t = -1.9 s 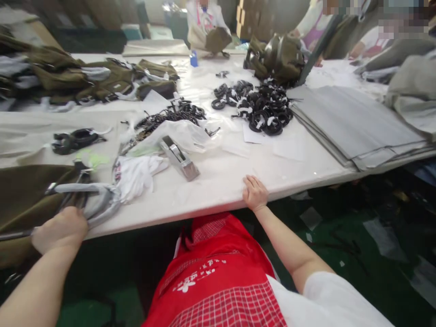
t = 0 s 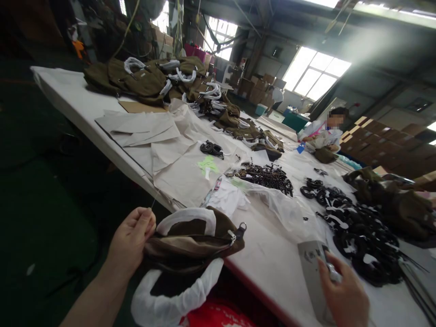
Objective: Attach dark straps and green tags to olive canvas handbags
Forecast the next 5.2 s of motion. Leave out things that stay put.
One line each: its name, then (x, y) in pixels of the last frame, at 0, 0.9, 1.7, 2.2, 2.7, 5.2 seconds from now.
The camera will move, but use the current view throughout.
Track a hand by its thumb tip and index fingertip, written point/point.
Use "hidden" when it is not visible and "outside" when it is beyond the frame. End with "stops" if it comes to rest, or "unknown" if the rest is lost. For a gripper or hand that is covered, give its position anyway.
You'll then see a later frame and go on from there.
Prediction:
olive canvas handbag: (194, 250) (197, 255) (202, 263) (203, 271) (208, 264) (223, 243)
grey tape dispenser: (319, 277) (325, 266) stops
metal scissors: (214, 189) (220, 177) (194, 179) stops
pile of white paper strips: (228, 200) (228, 200) (236, 210) (283, 262) (304, 259) (304, 259)
bunch of green tags: (208, 165) (208, 165) (208, 165) (208, 165) (208, 165) (217, 182)
left hand: (154, 207)/(150, 225) (153, 236)/(150, 258) (162, 241)/(156, 261) (172, 244)/(162, 263) (180, 244)/(170, 264) (207, 227)/(199, 243)
right hand: (319, 261)/(327, 254) (219, 175)/(222, 177) (228, 199)/(229, 190) (271, 242)/(271, 229) (246, 201)/(244, 185) (215, 184)/(217, 176)

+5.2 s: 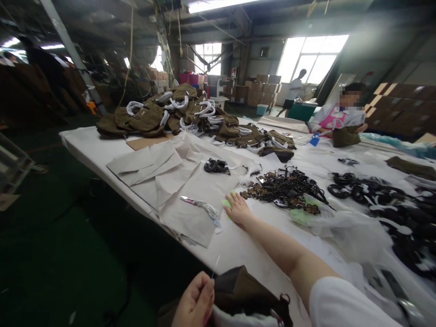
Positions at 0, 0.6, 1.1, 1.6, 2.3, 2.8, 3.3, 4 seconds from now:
olive canvas handbag: (238, 298) outside outside (304, 270) (274, 259) (271, 269) stops
grey tape dispenser: (388, 291) (388, 291) (388, 291) (388, 291) (401, 313) outside (407, 313) (414, 295)
bunch of green tags: (228, 203) (292, 243) (316, 253) stops
left hand: (215, 279)/(210, 299) (232, 308)/outside (231, 292)/(216, 316) (286, 231)/(271, 242) (283, 246)/(274, 259) (299, 279)/(287, 289) (300, 288)/(290, 297) (304, 309)/(298, 319)
right hand: (225, 206)/(226, 195) (288, 245)/(290, 231) (299, 272)/(296, 250) outside outside outside outside (297, 273)/(285, 276)

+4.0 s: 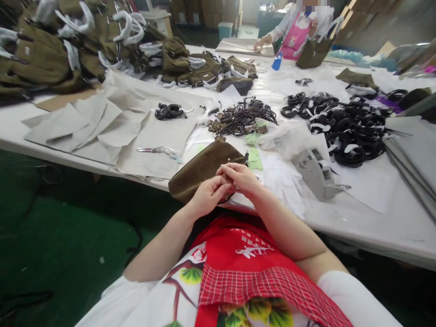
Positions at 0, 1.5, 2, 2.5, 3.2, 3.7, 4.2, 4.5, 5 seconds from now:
olive canvas handbag: (206, 171) (229, 162) (227, 162) (225, 162) (221, 164) (225, 161) (227, 156) stops
coiled dark strap: (175, 111) (175, 111) (171, 107) (192, 124) (196, 137) (201, 120) (223, 162) (223, 162) (238, 162)
bunch of coiled dark straps: (163, 113) (163, 113) (159, 109) (182, 122) (186, 137) (190, 137) (195, 137) stops
left hand: (229, 184)/(227, 192) (205, 130)/(205, 133) (175, 101)/(171, 103) (196, 127)/(193, 127) (199, 155)/(201, 151) (199, 136)/(199, 133) (203, 173)/(202, 164) (210, 173)/(208, 166) (228, 178)/(233, 174)
right hand: (223, 165)/(220, 172) (232, 178)/(227, 187) unknown

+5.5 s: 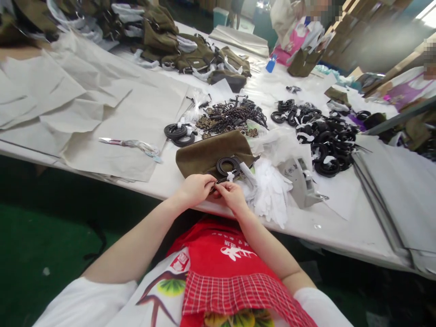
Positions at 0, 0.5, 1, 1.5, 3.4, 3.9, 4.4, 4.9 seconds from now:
left hand: (214, 184)/(217, 185) (215, 175)/(214, 177) (222, 189)/(224, 187) (225, 200)/(230, 197) (224, 195)/(225, 200) (229, 189)/(229, 190) (229, 194)/(233, 189) (230, 195)/(234, 190)
right hand: (215, 185)/(214, 189) (234, 186)/(227, 187) (229, 192)/(224, 193) (228, 201)/(224, 202) (225, 195)/(232, 203) (235, 187)/(231, 198) (232, 189)/(231, 200) (232, 189)/(231, 202)

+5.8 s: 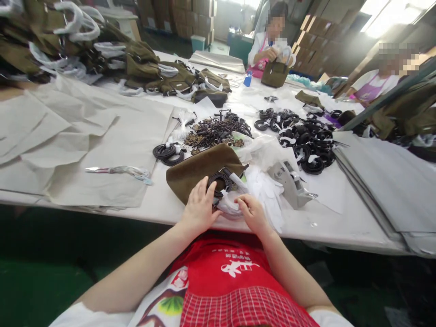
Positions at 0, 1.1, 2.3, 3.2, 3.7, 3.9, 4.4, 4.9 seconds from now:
olive canvas handbag: (204, 174) (200, 217) hidden (204, 186) stops
beaded flower charm with ring: hidden hidden (253, 135) (230, 232) (231, 230) (230, 227) (226, 220) (228, 237)
left hand: (219, 209)/(215, 186) (185, 176)/(181, 181) unknown
right hand: (236, 202)/(234, 207) (236, 193)/(234, 187) (255, 127)/(253, 131) (238, 214)/(231, 217) (237, 213)/(230, 218) (235, 215)/(231, 215) (228, 217)/(226, 216) (229, 223)/(228, 223)

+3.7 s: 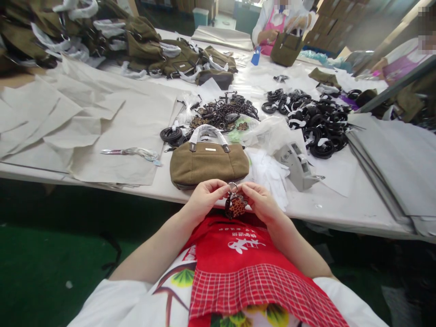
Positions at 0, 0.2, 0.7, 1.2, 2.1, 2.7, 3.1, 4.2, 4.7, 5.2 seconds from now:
olive canvas handbag: (209, 164) (209, 164) (209, 164) (209, 164) (209, 164) (209, 169) (208, 171) (204, 179) (211, 186) (205, 192)
beaded flower charm with ring: (235, 202) (234, 199) (231, 192) (232, 206) (244, 198) (229, 167) (225, 164) (227, 161) (228, 174) (222, 180)
left hand: (233, 187)/(230, 192) (231, 186)/(229, 191) (230, 182)/(228, 185) (239, 187)/(238, 196) (234, 181)/(233, 183) (230, 136)/(227, 136) unknown
right hand: (241, 187)/(234, 192) (239, 189)/(235, 189) (232, 189)/(231, 189) (233, 194)/(233, 195) (240, 183)/(240, 189) (226, 154)/(226, 158) (223, 153)/(223, 157) (228, 151)/(227, 162) (232, 160)/(227, 168) (246, 157)/(247, 144)

